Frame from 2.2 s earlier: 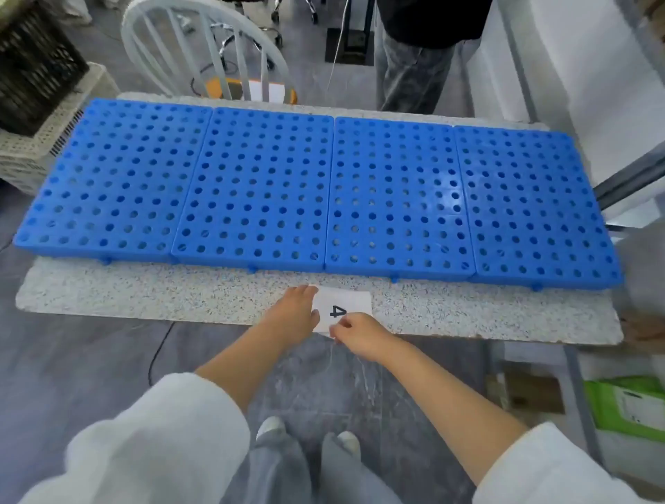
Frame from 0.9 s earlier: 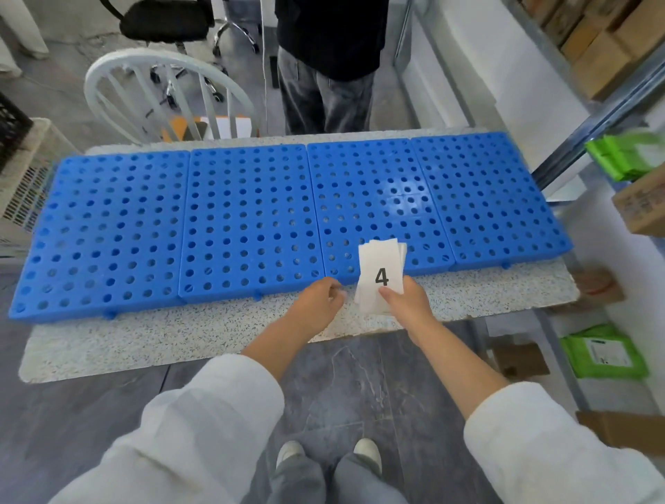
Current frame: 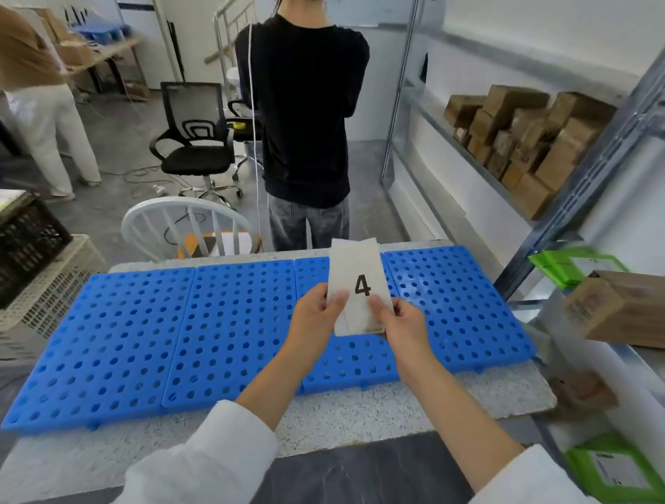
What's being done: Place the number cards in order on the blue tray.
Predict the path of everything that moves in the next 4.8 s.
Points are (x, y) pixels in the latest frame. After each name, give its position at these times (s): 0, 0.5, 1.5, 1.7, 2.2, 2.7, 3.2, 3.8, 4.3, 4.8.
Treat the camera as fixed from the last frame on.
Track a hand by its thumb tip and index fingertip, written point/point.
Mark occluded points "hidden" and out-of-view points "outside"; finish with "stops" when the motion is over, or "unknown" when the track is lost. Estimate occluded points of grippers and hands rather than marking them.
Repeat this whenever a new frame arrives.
white number card 4: (359, 286) (427, 261) (460, 327) (463, 347) stops
white number card 3: hidden (400, 262) (424, 275) (419, 279) (419, 289) (374, 288) (349, 296) (354, 290) (367, 328) (363, 358)
left hand: (346, 289)/(346, 297) (415, 268)/(417, 262) (429, 276)/(427, 269) (424, 279)/(423, 274) (423, 290)/(424, 285) (378, 288)/(376, 286) (340, 301)/(339, 299) (337, 299)/(335, 295) (320, 314)/(319, 310) (321, 325)/(320, 323)
right hand: (372, 295)/(371, 307) (442, 268)/(438, 266) (475, 334)/(478, 345) (478, 352)/(480, 360) (455, 287)/(449, 304) (385, 283)/(395, 289) (357, 291)/(358, 295) (360, 289)/(355, 293) (381, 322)/(376, 325) (377, 348)/(377, 348)

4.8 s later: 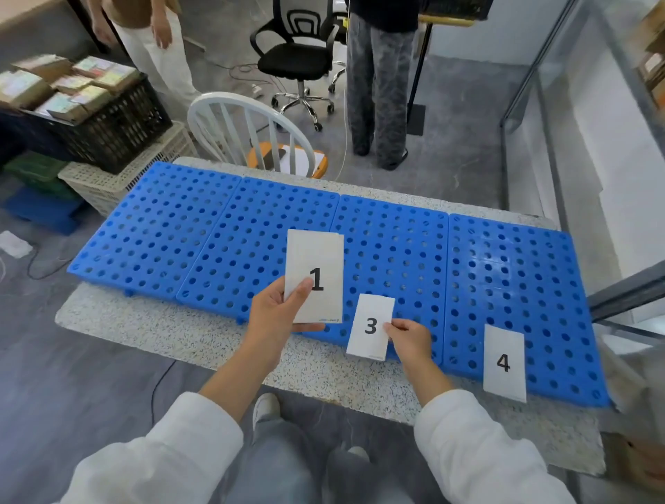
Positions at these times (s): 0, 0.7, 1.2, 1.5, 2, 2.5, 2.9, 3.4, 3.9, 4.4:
white number card 1: (315, 277) (334, 271) (307, 239) (232, 209) (193, 217) (186, 221) (172, 218) (138, 250) (134, 260) hidden
white number card 2: hidden hidden hidden (279, 221) (241, 260) (242, 287) (237, 292) stops
left hand: (310, 281)/(313, 278) (329, 273)/(332, 271) (296, 239)/(295, 254) (227, 209)/(228, 232) (188, 216)/(193, 223) (179, 219)/(184, 222) (164, 218)/(169, 220) (130, 249)/(132, 257) (127, 258)/(126, 265) (169, 200)/(178, 184)
right hand: (387, 323)/(389, 322) (357, 264)/(339, 278) (316, 228)/(327, 243) (289, 209)/(293, 229) (261, 256)/(256, 259) (262, 286)/(256, 290) (261, 252)/(262, 253) (176, 230)/(180, 236) (190, 242)/(192, 248) (210, 211)/(229, 206)

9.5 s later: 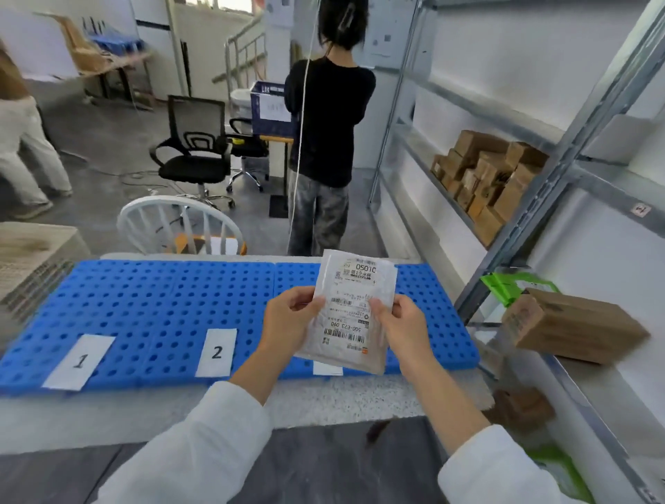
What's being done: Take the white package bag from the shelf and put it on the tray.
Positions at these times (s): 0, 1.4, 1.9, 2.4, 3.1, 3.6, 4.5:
white package bag with barcode label: (350, 311) (67, 280) (87, 260) (86, 256) (103, 267) (101, 268) hidden
left hand: (321, 297)/(322, 292) (30, 279)/(34, 272) (60, 258)/(63, 256) (65, 256)/(69, 254) (85, 267)/(89, 265) (93, 248)/(99, 247) (256, 166)/(267, 155)
right hand: (374, 298)/(376, 300) (98, 267)/(105, 272) (114, 253)/(118, 255) (112, 252)/(119, 258) (124, 267)/(142, 265) (138, 248)/(153, 250) (280, 189)/(310, 176)

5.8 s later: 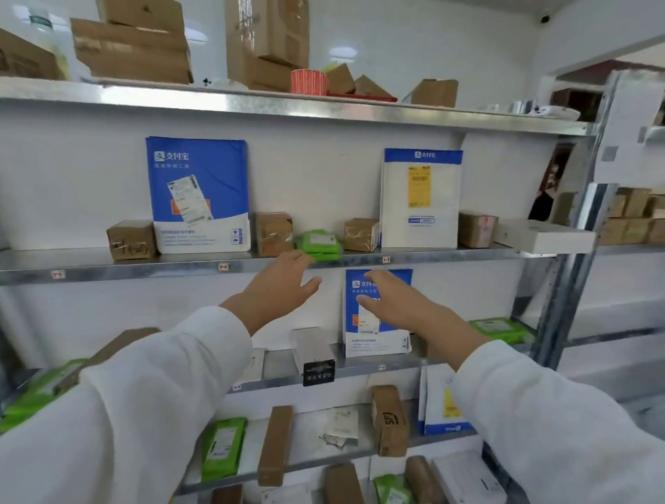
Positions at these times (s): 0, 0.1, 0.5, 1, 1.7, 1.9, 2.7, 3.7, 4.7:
white package bag marked 032: (253, 367) (253, 367) (253, 367) (253, 367) (253, 367) (253, 367) (243, 369) (156, 471) hidden
left hand: (320, 275)/(315, 259) (326, 273)/(322, 259) (351, 275)/(348, 265) (320, 294)/(315, 289) (244, 314)/(237, 312) (233, 333)/(228, 331) (223, 363)/(227, 367) (118, 500)/(107, 489) unknown
right hand: (358, 295)/(366, 272) (367, 285)/(374, 266) (371, 288)/(379, 275) (331, 299)/(336, 292) (264, 319)/(266, 314) (254, 333)/(258, 330) (251, 364)/(261, 361) (170, 453)/(162, 444) unknown

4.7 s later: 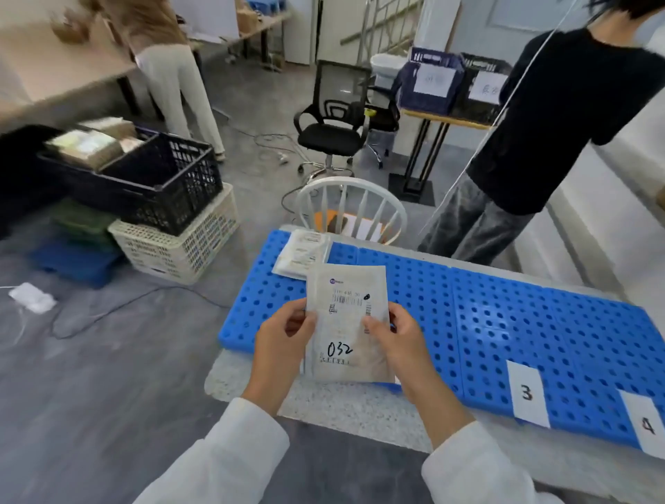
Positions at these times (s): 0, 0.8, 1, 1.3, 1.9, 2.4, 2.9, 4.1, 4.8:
white package bag marked 032: (349, 322) (300, 249) (305, 240) (306, 246) (308, 259) (308, 259) hidden hidden hidden
left hand: (313, 314)/(317, 303) (276, 239)/(279, 233) (285, 229)/(288, 225) (288, 233)/(290, 233) (281, 220)/(283, 216) (338, 208)/(355, 188) (515, 376)/(560, 339) outside outside
right hand: (367, 315)/(370, 304) (313, 242)/(316, 237) (316, 235)/(319, 230) (315, 241)/(319, 238) (317, 237)/(326, 240) (363, 233)/(392, 227) (548, 423)/(599, 419) unknown

